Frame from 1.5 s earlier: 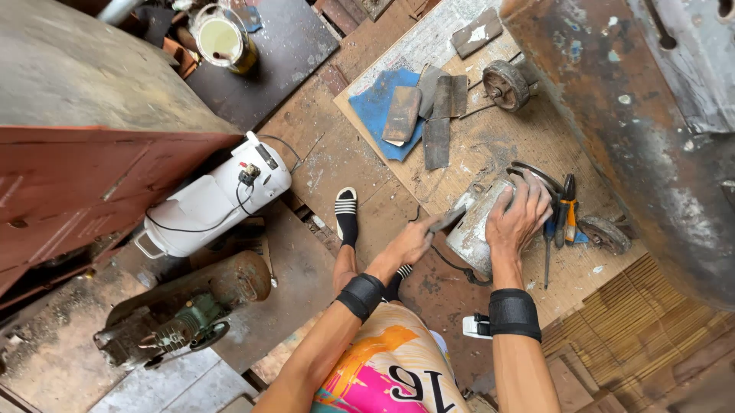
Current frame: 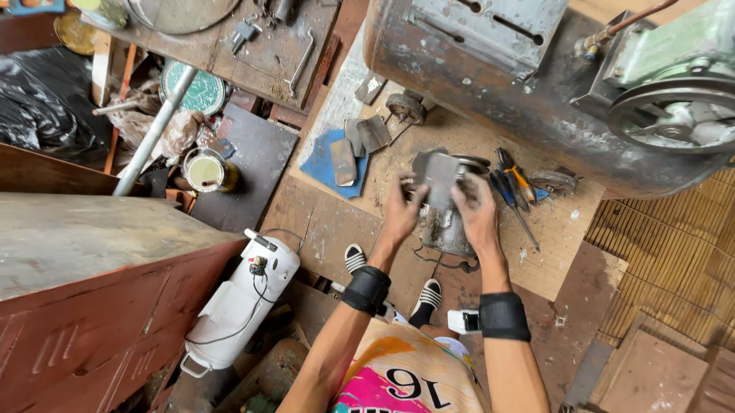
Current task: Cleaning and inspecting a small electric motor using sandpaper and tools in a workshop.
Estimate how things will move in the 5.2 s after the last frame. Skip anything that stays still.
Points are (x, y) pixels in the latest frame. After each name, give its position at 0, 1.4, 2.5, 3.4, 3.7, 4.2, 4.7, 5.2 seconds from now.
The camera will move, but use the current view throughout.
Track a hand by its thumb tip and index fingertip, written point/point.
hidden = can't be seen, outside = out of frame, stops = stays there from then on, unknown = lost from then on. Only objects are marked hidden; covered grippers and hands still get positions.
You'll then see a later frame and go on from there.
gray sandpaper with orange backing: (440, 180) (491, 244) (481, 258) (471, 264) (471, 268) (477, 269) (476, 263) (471, 250)
left hand: (426, 187)/(415, 176) (469, 243)/(467, 226) (468, 249)/(464, 250) (468, 250)/(464, 242) (465, 251)/(466, 244) (466, 251)/(469, 242) (449, 248)/(469, 248) (457, 232)/(446, 231)
right hand: (453, 190)/(462, 175) (507, 239)/(519, 219) (489, 238)/(485, 243) (482, 241)/(471, 245) (486, 239)/(467, 248) (494, 239)/(475, 245) (500, 239)/(482, 237) (502, 229)/(494, 231)

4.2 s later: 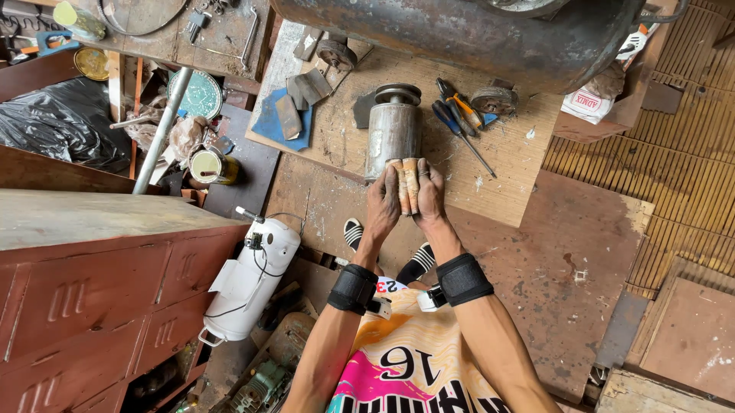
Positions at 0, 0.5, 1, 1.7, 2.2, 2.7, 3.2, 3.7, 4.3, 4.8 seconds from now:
small silver electric motor with pulley: (394, 134) (394, 134) (394, 134) (382, 123) (382, 109) (378, 108) (388, 109) (396, 107) (394, 115) (393, 121)
gray sandpaper with orange backing: (408, 186) (408, 182) (408, 174) (410, 155) (410, 159) (408, 142) (410, 142) (413, 136) (405, 153) (411, 110)
left hand: (391, 168)/(404, 166) (379, 171)/(405, 173) (391, 158)/(387, 163) (393, 157)/(386, 166) (390, 163)/(383, 168) (383, 189)/(380, 169) (387, 196)/(390, 123) (388, 194)/(387, 126) (394, 175)/(375, 120) (402, 189)/(375, 123)
right hand: (425, 159)/(408, 167) (435, 160)/(417, 161) (436, 151)/(435, 158) (392, 157)/(405, 143) (395, 149)/(432, 137) (394, 129)/(432, 124) (397, 130)/(435, 124) (397, 124)/(435, 118) (391, 145)/(430, 141) (395, 99)/(435, 97)

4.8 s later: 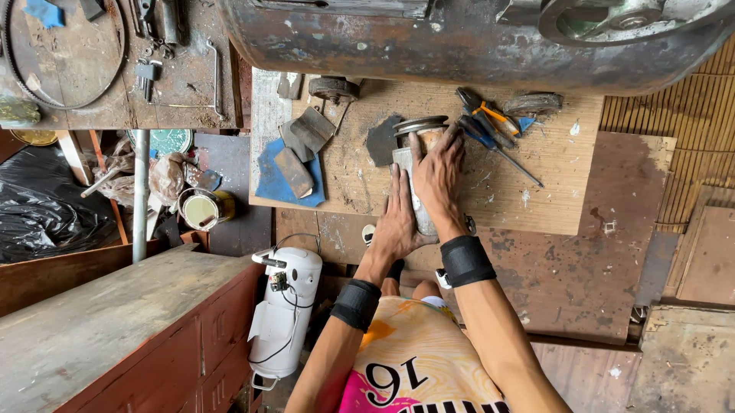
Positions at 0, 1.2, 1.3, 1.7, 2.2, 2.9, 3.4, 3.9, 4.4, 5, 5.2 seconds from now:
gray sandpaper with orange backing: (434, 145) (430, 193) (432, 209) (427, 162) (430, 191) (430, 186) (422, 161) (429, 201) (426, 168) (423, 164) (425, 191)
left hand: (445, 239)/(398, 171) (439, 230)/(400, 172) (427, 222)/(397, 173) (439, 230)/(397, 171) (428, 234)/(401, 181) (431, 216)/(427, 182) (426, 191)/(421, 157) (431, 231)/(427, 199) (431, 200)/(428, 166) (431, 195)/(427, 162) (429, 222)/(428, 188)
right hand: (414, 137)/(458, 123) (408, 199)/(452, 159) (410, 214)/(453, 177) (399, 170)/(445, 132) (430, 195)/(448, 168) (436, 214)/(437, 182) (428, 187)/(433, 155) (440, 231)/(440, 197) (438, 196)/(439, 164) (436, 198)/(436, 161) (439, 222)/(439, 190)

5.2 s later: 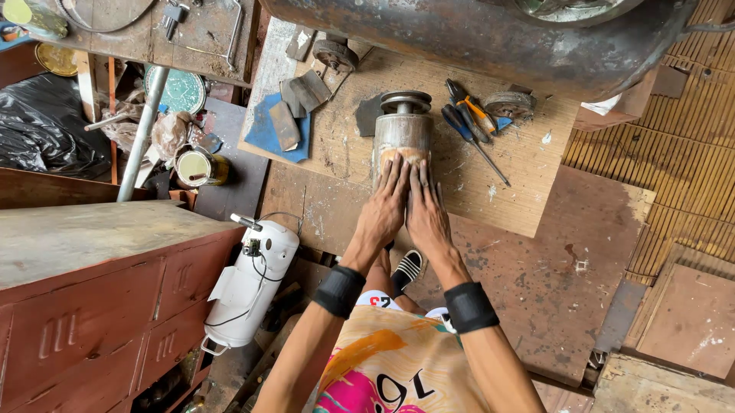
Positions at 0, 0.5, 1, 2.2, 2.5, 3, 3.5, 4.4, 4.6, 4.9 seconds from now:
gray sandpaper with orange backing: (403, 164) (403, 162) (407, 129) (409, 136) (410, 130) (403, 161) (406, 169) (407, 128) (405, 129) (410, 137)
left hand: (402, 195)/(405, 162) (405, 193)/(402, 159) (407, 158)/(399, 123) (410, 166)/(411, 130) (409, 160)/(413, 124) (400, 191)/(403, 158) (402, 201)/(407, 166) (409, 162)/(410, 124) (409, 161)/(410, 127) (410, 165)/(412, 132)
right hand: (411, 197)/(415, 165) (410, 189)/(411, 153) (411, 154)/(411, 117) (418, 155)/(421, 128) (420, 147)/(423, 120) (417, 188)/(415, 155) (414, 199)/(416, 163) (418, 154)/(421, 120) (417, 159)/(419, 124) (419, 161)/(423, 129)

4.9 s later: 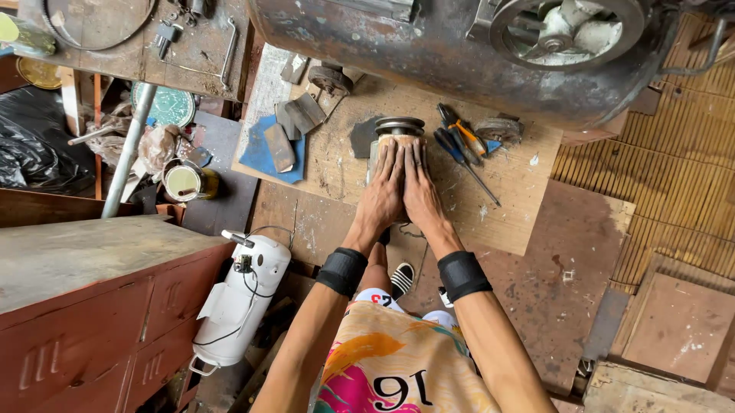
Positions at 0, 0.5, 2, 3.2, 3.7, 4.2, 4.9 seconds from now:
gray sandpaper with orange backing: (399, 151) (390, 188) (389, 152) (385, 131) (380, 181) (382, 169) (382, 158)
left hand: (400, 179)/(400, 146) (384, 222)/(388, 185) (388, 184)/(388, 148) (384, 163)/(382, 127) (375, 219)/(375, 181) (380, 204)/(378, 167) (377, 192)/(377, 157)
right hand: (408, 174)/(411, 143) (396, 214)/(398, 183) (402, 181)/(399, 146) (392, 157)/(390, 124) (385, 210)/(385, 178) (387, 196)/(388, 165) (386, 182)/(385, 152)

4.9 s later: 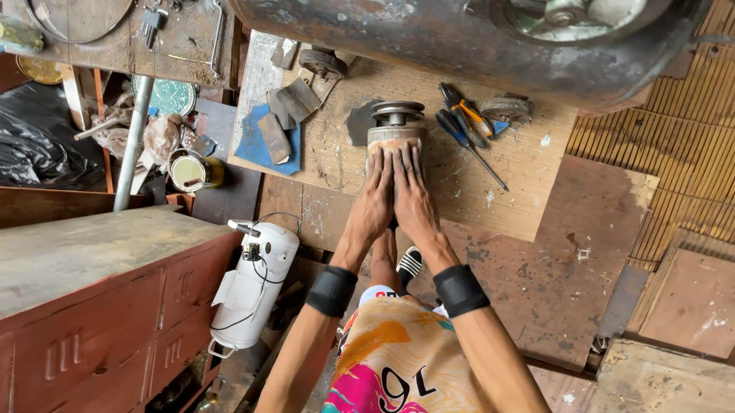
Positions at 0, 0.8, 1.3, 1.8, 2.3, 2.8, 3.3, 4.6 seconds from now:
gray sandpaper with orange backing: (395, 155) (403, 132) (404, 159) (408, 180) (414, 138) (413, 167) (416, 138) (407, 171)
left hand: (390, 190)/(390, 154) (401, 168)/(401, 130) (404, 193)/(404, 157) (382, 176)/(365, 153) (380, 175)/(354, 152) (378, 171)/(355, 149) (374, 170)/(358, 147) (374, 171)/(363, 150)
right hand: (399, 181)/(398, 149) (412, 160)/(411, 125) (416, 184)/(417, 153) (404, 188)/(433, 162) (401, 146)/(431, 129) (406, 184)/(429, 157) (407, 134)/(434, 115) (387, 175)/(430, 147)

